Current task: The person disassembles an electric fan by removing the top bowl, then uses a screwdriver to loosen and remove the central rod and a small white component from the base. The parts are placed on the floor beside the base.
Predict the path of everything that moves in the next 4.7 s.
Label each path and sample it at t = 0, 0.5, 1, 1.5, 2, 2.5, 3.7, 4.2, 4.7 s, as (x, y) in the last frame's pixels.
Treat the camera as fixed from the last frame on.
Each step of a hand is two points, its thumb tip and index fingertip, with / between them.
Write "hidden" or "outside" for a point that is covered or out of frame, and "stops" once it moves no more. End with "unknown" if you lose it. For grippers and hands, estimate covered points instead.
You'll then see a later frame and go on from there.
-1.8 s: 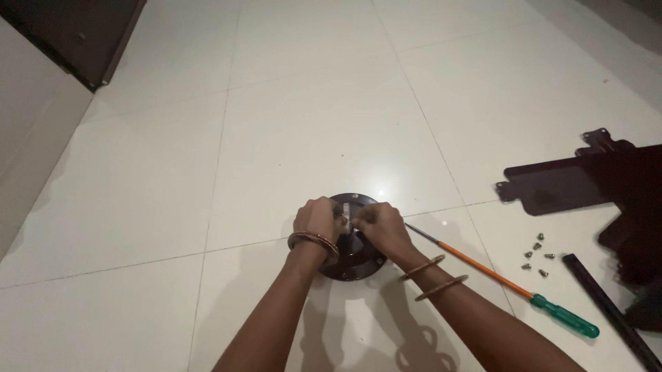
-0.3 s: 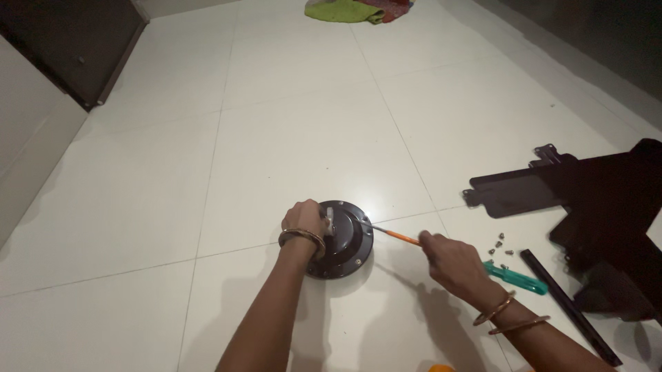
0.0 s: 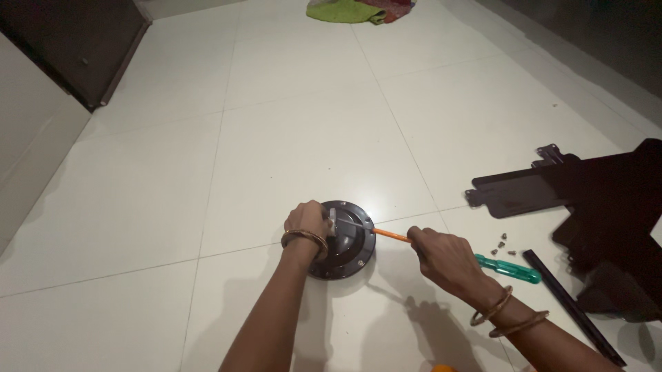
orange screwdriver with green handle: (439, 248) (438, 249) (436, 246) (437, 246) (438, 239) (435, 237) (435, 233) (451, 238) (456, 262)
right hand: (415, 243)/(417, 242) (418, 247)/(418, 245) (417, 246)/(416, 241) (418, 246)/(418, 243) (422, 238)/(420, 239) (408, 241)/(410, 237) (401, 235)/(408, 235) (419, 230)/(425, 234) (434, 249)/(442, 246)

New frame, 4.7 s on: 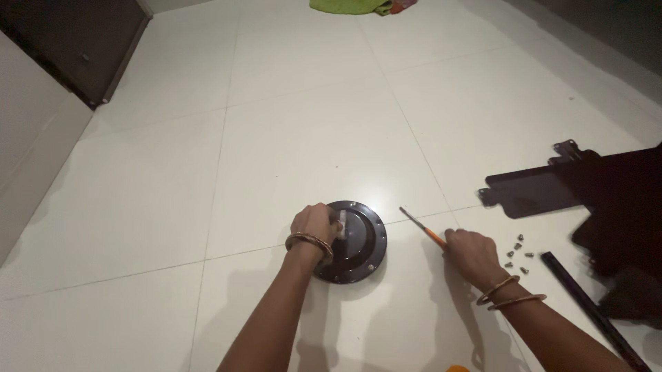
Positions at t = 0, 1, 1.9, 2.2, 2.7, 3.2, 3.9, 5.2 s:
right hand: (445, 250)/(454, 247) (350, 229)/(350, 225) (348, 229)/(350, 226) (349, 231)/(350, 230) (349, 228)/(353, 230) (343, 230)/(351, 240) (349, 232)/(349, 234) (348, 232)/(351, 231)

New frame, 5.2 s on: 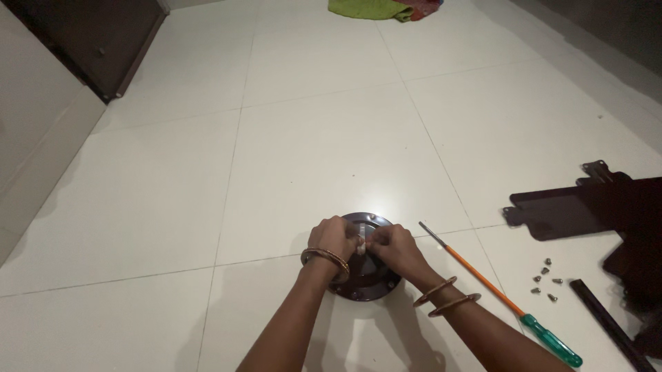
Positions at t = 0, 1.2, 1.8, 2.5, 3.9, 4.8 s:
left hand: (359, 239)/(355, 236) (365, 231)/(355, 234) (347, 216)/(344, 214) (354, 239)/(362, 235) (355, 236)/(360, 229) (354, 234)/(357, 231)
right hand: (366, 244)/(369, 243) (405, 266)/(413, 268) (365, 244)/(363, 243) (370, 245)/(366, 247) (366, 243)/(370, 242) (364, 242)/(366, 236)

